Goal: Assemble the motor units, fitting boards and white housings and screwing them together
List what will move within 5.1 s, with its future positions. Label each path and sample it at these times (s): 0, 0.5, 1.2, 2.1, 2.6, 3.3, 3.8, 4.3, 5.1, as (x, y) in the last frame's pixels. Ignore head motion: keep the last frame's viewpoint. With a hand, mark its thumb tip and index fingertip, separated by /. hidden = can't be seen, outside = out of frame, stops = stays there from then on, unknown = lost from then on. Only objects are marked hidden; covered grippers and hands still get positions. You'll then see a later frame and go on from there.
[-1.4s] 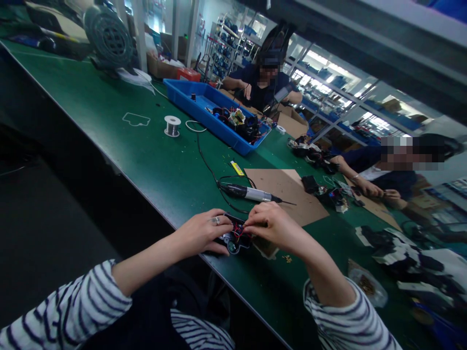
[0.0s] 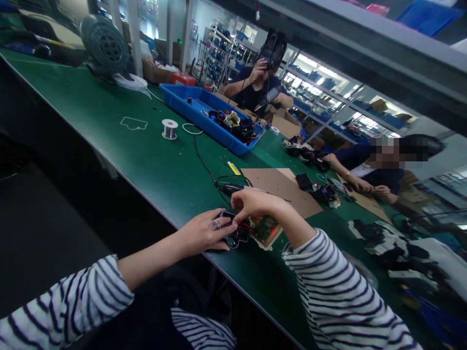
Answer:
black motor housing with wires: (236, 232) (233, 230) (230, 240) (229, 229) (228, 228) (231, 228) (228, 227) stops
white housing cover with circuit board: (266, 231) (257, 222) (270, 232) stops
left hand: (230, 249)/(236, 227) (230, 248)/(235, 223) (230, 232)/(235, 228) (226, 229)/(230, 226) (221, 225)/(224, 211) (222, 234)/(228, 225) (222, 228)/(222, 224) unknown
right hand: (237, 223)/(235, 210) (248, 229)/(245, 229) (235, 232)/(234, 230) (229, 227)/(229, 213) (229, 225)/(228, 215) (228, 224)/(227, 214) (226, 227)/(233, 219) (228, 229)/(226, 223) (230, 223)/(229, 223)

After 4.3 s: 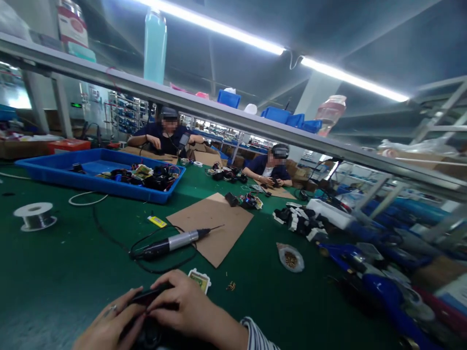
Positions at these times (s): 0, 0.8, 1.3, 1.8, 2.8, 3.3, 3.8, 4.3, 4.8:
black motor housing with wires: (149, 316) (149, 312) (148, 315) (148, 314) (148, 312) (152, 319) (165, 307) (171, 314) (173, 308)
white housing cover with circuit board: (198, 283) (198, 283) (198, 283) (198, 283) (198, 283) (198, 283) (194, 297) (207, 298) (204, 280)
right hand: (152, 318)/(148, 311) (156, 305)/(155, 306) (156, 305)/(155, 309) (157, 306)/(156, 308) (157, 305)/(156, 309) (156, 304)/(152, 307) (193, 322)/(199, 259) (208, 272)/(205, 273) (200, 300)/(202, 268)

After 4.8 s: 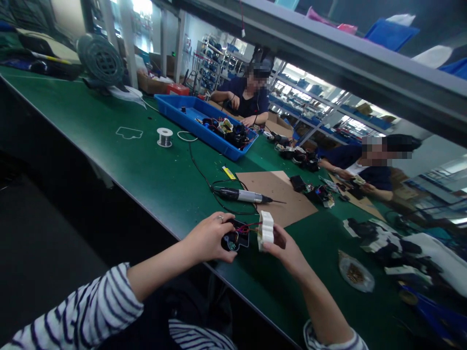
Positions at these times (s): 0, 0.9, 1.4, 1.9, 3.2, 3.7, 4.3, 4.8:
white housing cover with circuit board: (266, 231) (233, 212) (230, 208) (231, 209) (245, 222) (247, 227) (242, 232) (240, 230)
left hand: (233, 253)/(235, 233) (236, 256)/(239, 234) (238, 250)/(238, 228) (237, 248)/(234, 234) (240, 260)/(240, 239) (238, 258)/(239, 231) (239, 257)/(233, 213) (237, 254)/(233, 211)
right hand: (260, 242)/(260, 223) (233, 201)/(235, 217) (228, 199)/(230, 213) (228, 207)/(241, 213) (247, 238)/(248, 211) (247, 244)/(249, 216) (243, 248)/(242, 220) (240, 246)/(240, 219)

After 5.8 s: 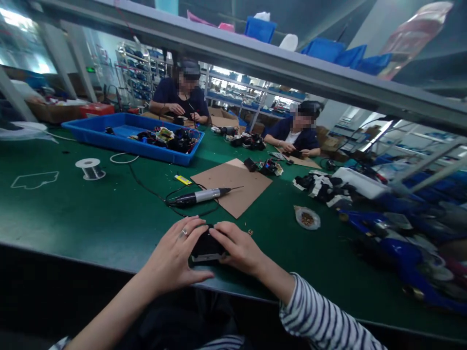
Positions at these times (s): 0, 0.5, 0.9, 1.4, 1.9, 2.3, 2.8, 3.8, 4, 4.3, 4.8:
black motor housing with wires: (207, 244) (213, 252) (213, 252) (212, 251) (212, 251) (212, 251) (212, 252) (213, 251) (213, 250) (213, 250) (214, 254)
black and silver electric screwdriver: (201, 196) (201, 196) (198, 196) (296, 163) (286, 168) (297, 165) (306, 168) (295, 172) (291, 170) (288, 169) (249, 159)
left hand: (207, 265)/(209, 230) (198, 264)/(208, 242) stops
right hand: (220, 252)/(211, 232) (220, 216)/(213, 205) (214, 196)/(203, 186) (275, 173)/(277, 163) (264, 175)/(271, 165) (272, 175)/(276, 166) (270, 185)/(269, 169) (262, 192)/(264, 185) (257, 195)/(260, 188) (256, 197)/(260, 190) (233, 205)/(247, 189)

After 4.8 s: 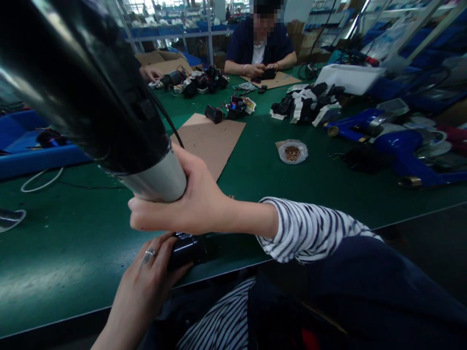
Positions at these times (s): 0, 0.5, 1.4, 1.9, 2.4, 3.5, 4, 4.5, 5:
black motor housing with wires: (188, 251) (189, 246) (145, 240) (140, 235) (160, 243) (162, 245) (174, 248) (174, 251) (178, 255)
black and silver electric screwdriver: (102, 112) (213, 58) hidden hidden hidden (76, 141) (248, 92) (252, 89) hidden
left hand: (185, 259)/(178, 240) (189, 259)/(181, 241) (203, 229)/(195, 214) (192, 228)/(195, 225) (186, 242)/(153, 209) (180, 244)/(155, 224) (174, 269)/(175, 216) (179, 242)/(182, 213) (197, 215)/(196, 209)
right hand: (129, 217)/(143, 177) (167, 146)/(182, 127) unknown

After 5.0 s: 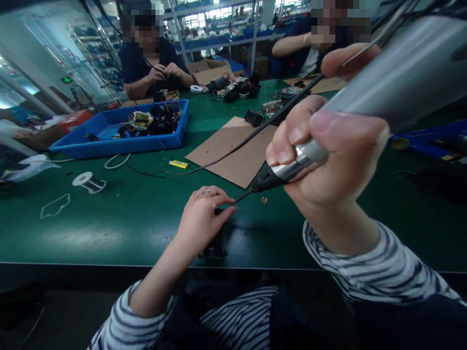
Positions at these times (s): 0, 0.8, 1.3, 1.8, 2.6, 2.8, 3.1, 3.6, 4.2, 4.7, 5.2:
black motor housing with wires: (215, 238) (212, 233) (210, 235) (205, 227) (215, 223) (193, 231) (192, 231) (206, 229) (210, 229) (210, 228) (202, 228)
black and silver electric screwdriver: (390, 87) (233, 108) (203, 114) (314, 73) (343, 88) (387, 91) hidden hidden (227, 122) (233, 94) (242, 162)
left hand: (235, 208)/(233, 203) (217, 261)/(217, 207) (217, 260)/(218, 210) (215, 249)/(198, 200) (235, 219)/(224, 203) (247, 209)/(241, 196) (246, 204)/(245, 203) (209, 236)/(201, 211) (204, 232)/(203, 216) (205, 232)/(204, 215) (202, 229)/(200, 213)
right hand: (300, 115)/(310, 138) (197, 177)/(203, 154) (185, 192)/(191, 167) (258, 136)/(264, 106) (276, 141)/(285, 113) (297, 128)/(308, 125) (303, 122)/(321, 147) (225, 181)/(235, 134) (189, 203)/(196, 177) (204, 153)/(196, 122) (245, 178)/(239, 157)

